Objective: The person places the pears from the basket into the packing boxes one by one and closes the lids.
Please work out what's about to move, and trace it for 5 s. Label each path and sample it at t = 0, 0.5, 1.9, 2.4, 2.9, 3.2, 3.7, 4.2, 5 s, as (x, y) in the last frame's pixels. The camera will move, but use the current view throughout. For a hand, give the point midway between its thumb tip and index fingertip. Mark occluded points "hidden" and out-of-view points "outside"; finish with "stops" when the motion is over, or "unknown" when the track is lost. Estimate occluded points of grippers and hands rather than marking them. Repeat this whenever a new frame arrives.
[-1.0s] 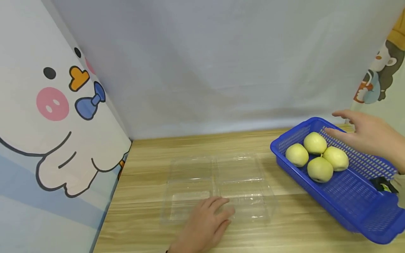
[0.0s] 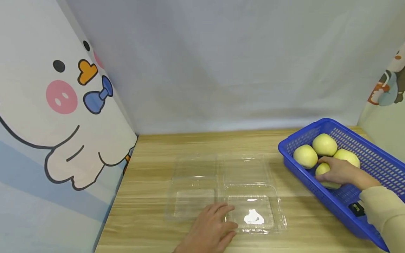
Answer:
yellow pear: (333, 169) (336, 166) (263, 200) (260, 205) (258, 207) (255, 210) stops

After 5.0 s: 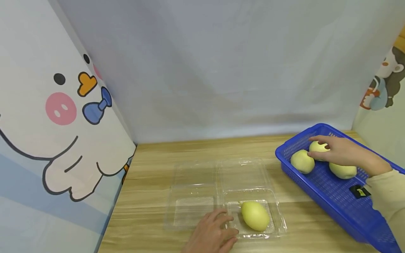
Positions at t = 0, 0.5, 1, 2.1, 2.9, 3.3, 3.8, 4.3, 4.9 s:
yellow pear: (302, 162) (302, 161) (300, 162) (305, 157) (304, 159) (304, 161) (304, 159) (293, 149) (247, 197)
right hand: (300, 146) (293, 157) (287, 158) (295, 154) (291, 148) (293, 158) (293, 156) (280, 147) (236, 191)

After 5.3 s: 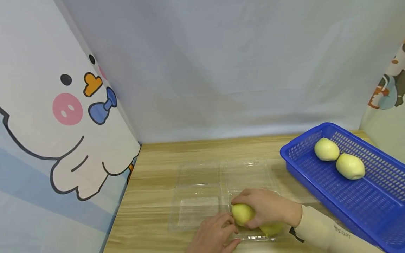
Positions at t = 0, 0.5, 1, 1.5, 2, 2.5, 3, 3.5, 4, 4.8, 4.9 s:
clear plastic clamshell box: (253, 198) (254, 199) (254, 199) (255, 199) (256, 200) (256, 198) (255, 199) (258, 209) (257, 217) stops
left hand: (235, 231) (235, 232) (234, 232) (237, 224) (236, 216) (242, 219) (249, 217) (245, 212) (230, 221) (234, 232) (233, 234)
right hand: (233, 209) (233, 209) (236, 167) (243, 163) (244, 162) (243, 155) (244, 154) (254, 176) (262, 212) (276, 231) (277, 233)

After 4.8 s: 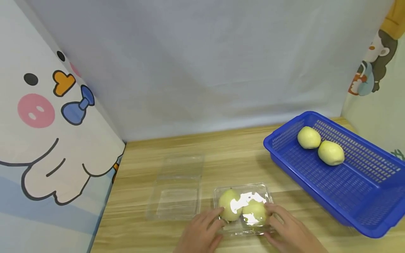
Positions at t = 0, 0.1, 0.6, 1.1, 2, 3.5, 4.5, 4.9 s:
yellow pear: (331, 153) (331, 153) (331, 153) (331, 153) (331, 153) (328, 157) (247, 137) (206, 167)
left hand: (220, 226) (219, 227) (217, 227) (217, 223) (162, 199) (163, 211) (166, 208) (168, 208)
right hand: (259, 222) (260, 224) (265, 222) (263, 223) (273, 163) (311, 150) (232, 135) (197, 165)

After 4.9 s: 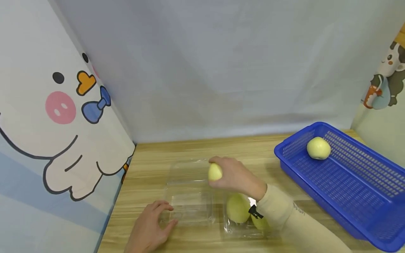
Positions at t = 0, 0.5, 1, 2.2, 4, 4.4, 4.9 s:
yellow pear: (217, 172) (197, 197) (197, 205) (193, 206) stops
yellow pear: (318, 148) (318, 148) (318, 148) hidden (319, 150) (300, 123) (230, 138)
right hand: (207, 170) (190, 193) (191, 199) (254, 126) (307, 147) (286, 124) (221, 139)

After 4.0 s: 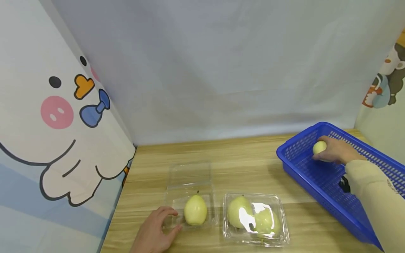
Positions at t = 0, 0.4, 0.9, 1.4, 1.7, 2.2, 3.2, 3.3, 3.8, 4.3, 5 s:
yellow pear: (321, 149) (302, 123) (231, 139) (183, 188) (177, 200) (178, 208) stops
clear plastic clamshell box: (190, 195) (190, 196) (190, 196) (192, 195) (192, 195) (193, 194) (193, 194) (193, 194) (194, 194) (193, 190) (191, 204)
left hand: (181, 216) (180, 216) (179, 215) (175, 205) (174, 203) (179, 207) (179, 209) (179, 209) (179, 209) (179, 209) (159, 195)
right hand: (309, 146) (287, 123) (222, 140) (177, 185) (171, 197) (177, 206) (198, 157) (201, 158) (201, 157) (198, 147) (205, 186)

